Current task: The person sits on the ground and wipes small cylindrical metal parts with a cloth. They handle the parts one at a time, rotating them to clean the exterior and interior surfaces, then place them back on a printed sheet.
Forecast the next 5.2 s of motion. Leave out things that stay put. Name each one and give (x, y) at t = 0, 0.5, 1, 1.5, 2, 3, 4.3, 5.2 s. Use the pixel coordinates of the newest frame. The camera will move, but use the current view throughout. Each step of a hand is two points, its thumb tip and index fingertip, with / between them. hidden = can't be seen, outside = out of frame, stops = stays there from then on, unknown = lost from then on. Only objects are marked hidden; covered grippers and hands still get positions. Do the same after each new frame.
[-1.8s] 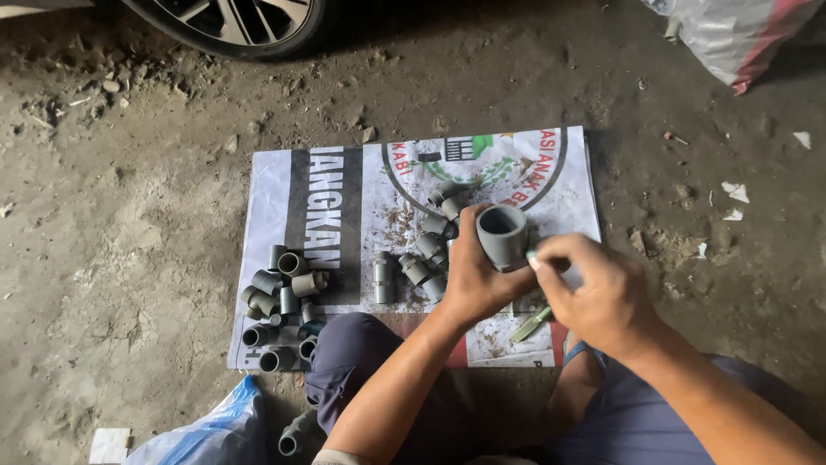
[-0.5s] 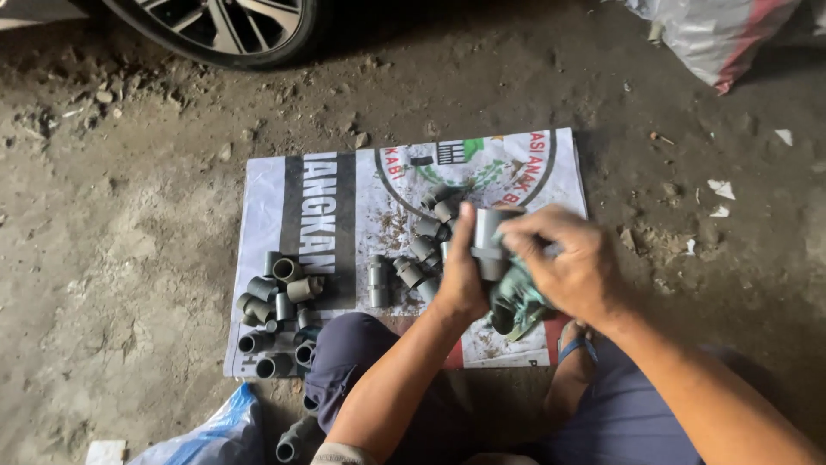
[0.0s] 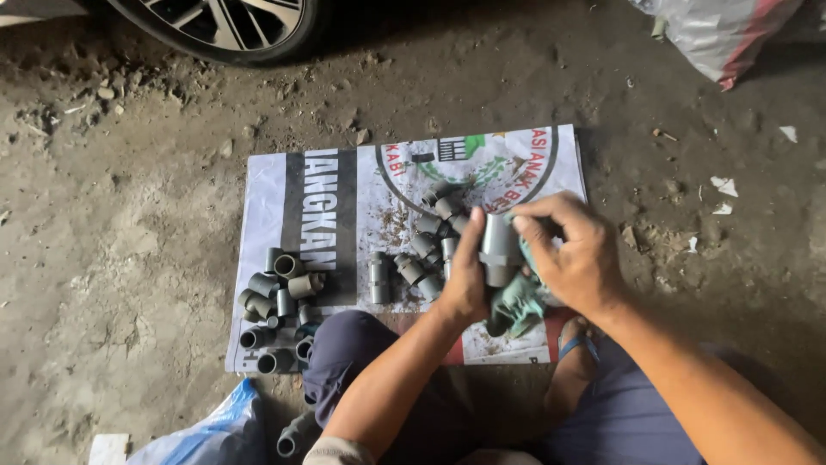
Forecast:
large gray threaded pipe adapter: (501, 248) (506, 252) (482, 235) (495, 248) (483, 243) (497, 247) (485, 251) (494, 249)
light green cloth rag: (524, 292) (539, 260) (512, 280) (512, 279) (508, 279) (502, 303) (510, 287) (506, 292)
left hand: (475, 214)/(524, 226) (482, 220)/(525, 212) (488, 224)/(490, 218) (474, 207)/(495, 225) (464, 204)/(494, 219) (472, 213)/(494, 228) (461, 204)/(497, 218) (468, 212)/(503, 227)
right hand: (515, 221)/(513, 219) (561, 192)/(557, 186) (509, 233)/(509, 232) (497, 228)/(494, 226) (492, 232)/(489, 230) (492, 256)/(485, 255) (497, 245)/(499, 248) (499, 254)/(485, 254)

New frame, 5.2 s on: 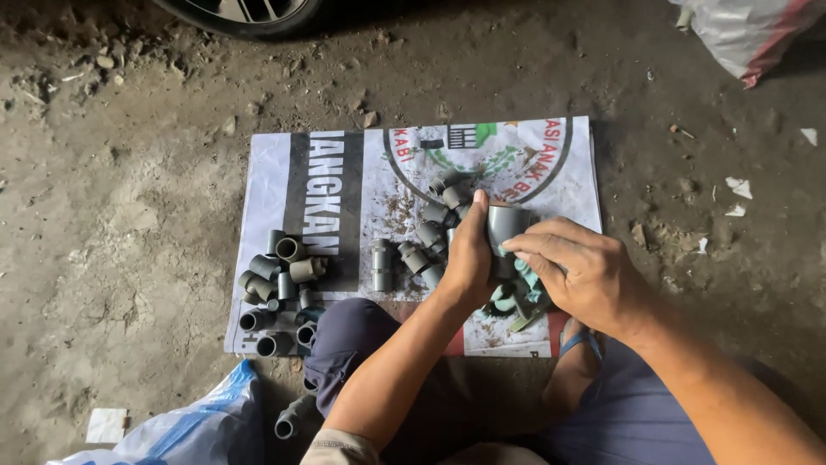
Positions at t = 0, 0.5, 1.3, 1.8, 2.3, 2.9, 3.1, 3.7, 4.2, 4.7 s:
large gray threaded pipe adapter: (506, 239) (509, 240) (504, 235) (501, 233) (506, 241) (511, 236) (506, 237) (513, 240) (510, 233) (488, 226)
light green cloth rag: (523, 285) (516, 298) (518, 273) (517, 276) (533, 264) (517, 284) (524, 257) (541, 255) (514, 284) (505, 261)
left hand: (482, 199)/(517, 216) (479, 197)/(516, 214) (491, 191)/(507, 203) (479, 188)/(504, 201) (476, 192)/(514, 207) (503, 187)/(515, 203) (490, 189)/(519, 208) (490, 186)/(519, 213) (510, 195)/(514, 220) (469, 200)/(482, 194)
right hand: (518, 245)/(502, 244) (516, 251)/(503, 250) (521, 238)/(514, 235) (510, 241)/(505, 238) (522, 222)/(517, 221) (518, 235)/(510, 236) (518, 222)/(506, 221) (539, 219)/(530, 219) (509, 238)/(501, 240) (514, 235)/(506, 231)

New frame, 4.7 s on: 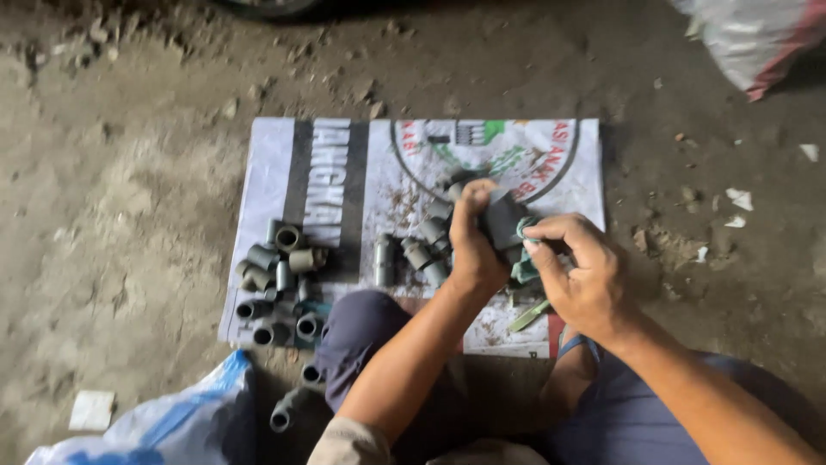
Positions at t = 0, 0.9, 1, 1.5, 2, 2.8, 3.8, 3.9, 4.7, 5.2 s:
large gray threaded pipe adapter: (505, 223) (520, 226) (520, 233) (524, 230) (525, 219) (508, 231) (497, 215) (496, 214) (510, 231) (548, 204)
light green cloth rag: (525, 260) (524, 278) (534, 274) (530, 281) (534, 272) (521, 284) (503, 303) (504, 302) (507, 308) (549, 256)
left hand: (487, 195)/(500, 190) (502, 176)/(533, 187) (504, 179)/(533, 192) (522, 180)/(534, 201) (520, 177)/(524, 203) (498, 179)/(532, 192) (481, 174)/(504, 198) (481, 175)/(502, 200) (472, 182)/(515, 195) (529, 189)/(527, 201)
right hand: (535, 234)/(528, 229) (539, 231)/(527, 233) (541, 228)/(531, 229) (542, 226)/(532, 226) (550, 207)/(545, 206) (545, 226)/(541, 224) (530, 238)/(518, 238) (522, 243)/(511, 242) (529, 232)/(523, 226) (601, 198)/(595, 189)

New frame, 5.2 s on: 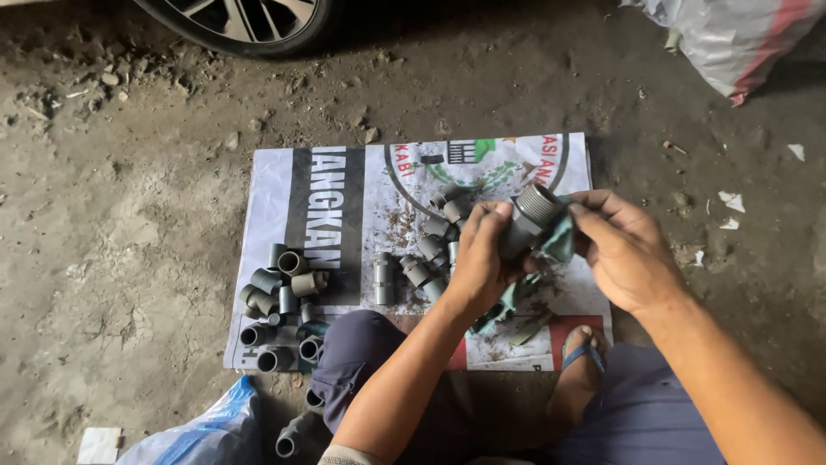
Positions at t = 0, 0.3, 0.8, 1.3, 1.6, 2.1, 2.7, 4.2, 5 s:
large gray threaded pipe adapter: (528, 220) (514, 237) (527, 248) (527, 252) (528, 280) (535, 278) (511, 205) (534, 241) (542, 259)
light green cloth rag: (534, 269) (521, 263) (547, 281) (522, 307) (548, 315) (566, 310) (595, 262) (568, 277) (569, 275)
left hand: (508, 206)/(509, 217) (497, 207)/(505, 229) (541, 254)/(532, 242) (497, 228)/(508, 240) (537, 277)/(534, 268) (551, 286)/(535, 265) (502, 211)/(493, 195) (558, 269)/(532, 212) (570, 294)/(542, 229)
right hand: (579, 211)/(572, 202) (534, 231)/(528, 220) (545, 219)/(533, 225) (552, 232)/(539, 228) (541, 238)/(518, 244) (567, 232)/(541, 235) (706, 203)/(679, 227) (574, 249)/(571, 236) (569, 256)/(576, 246)

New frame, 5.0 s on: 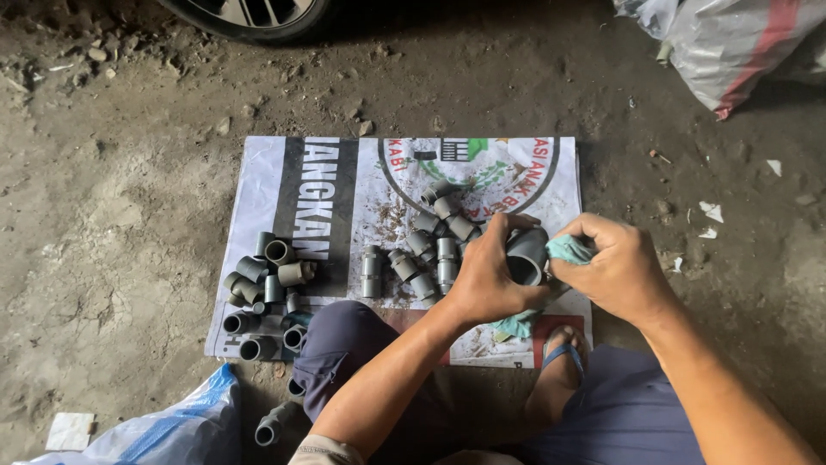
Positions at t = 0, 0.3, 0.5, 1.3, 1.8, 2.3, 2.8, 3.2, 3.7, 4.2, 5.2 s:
large gray threaded pipe adapter: (527, 254) (523, 242) (520, 239) (522, 248) (522, 243) (521, 254) (521, 247) (522, 259) (526, 261) (533, 254) (508, 261)
light green cloth rag: (552, 271) (545, 284) (556, 275) (549, 288) (549, 275) (545, 282) (564, 258) (563, 259) (570, 266) (600, 251) (539, 269)
left hand: (552, 289)/(528, 225) (549, 271)/(526, 214) (539, 264)/(519, 217) (540, 277)/(527, 219) (547, 269)/(528, 214) (549, 276)/(548, 239) (539, 273)/(531, 210) (541, 280)/(534, 226) (551, 284)/(539, 230) (550, 278)/(525, 232) (525, 281)/(514, 238)
right hand: (553, 253)/(561, 243) (552, 257)/(559, 242) (585, 242)/(575, 234) (560, 250)/(562, 247) (555, 250)/(560, 239) (570, 268)/(555, 255) (564, 253)/(559, 216) (548, 248)/(545, 236) (560, 254)/(548, 246) (624, 218)/(601, 222) (543, 270)/(534, 254)

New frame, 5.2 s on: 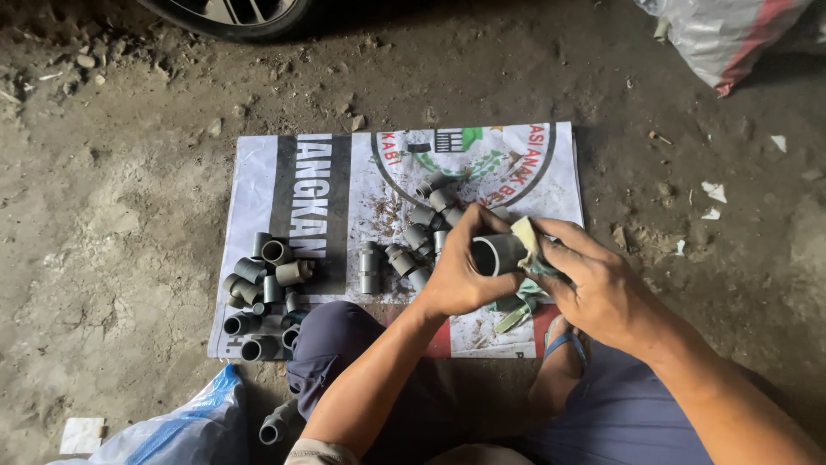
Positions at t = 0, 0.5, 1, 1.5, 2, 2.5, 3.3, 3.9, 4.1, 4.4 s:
large gray threaded pipe adapter: (499, 253) (513, 240) (516, 254) (524, 268) (516, 259) (526, 279) (530, 255) (532, 246) (532, 244) (525, 236)
light green cloth rag: (530, 261) (580, 260) (577, 273) (572, 274) (582, 273) (580, 285) (629, 239) (622, 243) (618, 247) (575, 258)
left hand: (517, 274)/(505, 230) (527, 270)/(518, 222) (545, 286)/(522, 225) (553, 302)/(529, 239) (546, 289)/(520, 230) (548, 305)/(540, 244) (547, 292)/(539, 230) (541, 280)/(527, 222) (540, 276)/(526, 221) (541, 266)/(525, 210)
right hand: (535, 262)/(525, 246) (600, 251)/(594, 241) (572, 258)/(556, 233) (567, 248)/(552, 242) (580, 261)/(557, 241) (561, 272)/(561, 259) (650, 217)/(635, 215) (639, 252)/(616, 215) (623, 261)/(603, 217) (565, 261)/(557, 216)

